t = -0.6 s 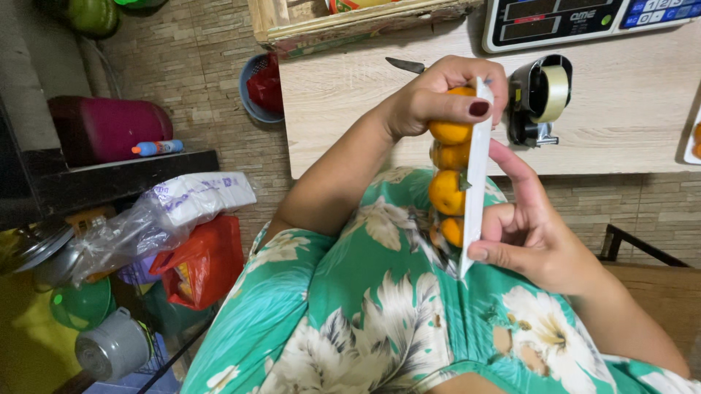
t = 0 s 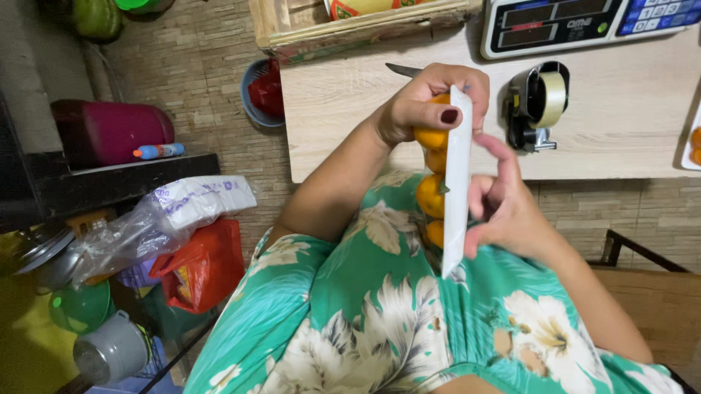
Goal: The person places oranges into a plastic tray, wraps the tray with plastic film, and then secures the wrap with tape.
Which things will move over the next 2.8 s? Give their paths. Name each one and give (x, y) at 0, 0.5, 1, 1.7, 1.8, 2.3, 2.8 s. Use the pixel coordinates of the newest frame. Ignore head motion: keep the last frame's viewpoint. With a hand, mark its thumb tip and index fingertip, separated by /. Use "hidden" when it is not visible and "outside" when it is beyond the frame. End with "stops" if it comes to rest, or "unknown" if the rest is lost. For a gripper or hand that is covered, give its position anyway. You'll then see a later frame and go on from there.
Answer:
white film-wrapped tray of oranges: (449, 180) (445, 159) (441, 126) (444, 126) (445, 127) (449, 131) (457, 146)
strip of clear tape: hidden hidden hidden (550, 132) (551, 136) (577, 141) (480, 134)
left hand: (458, 116)/(475, 121) (428, 70)/(454, 20) (434, 124)/(434, 47) (437, 124)/(432, 49) (437, 126)/(433, 50) (447, 135)/(443, 54) (459, 158)/(455, 73)
right hand: (462, 249)/(478, 141) (477, 170)/(466, 127) (551, 126)/(558, 123) (552, 144)/(555, 155) (555, 141)/(553, 136) (583, 143)/(585, 137) (468, 138)/(603, 21)

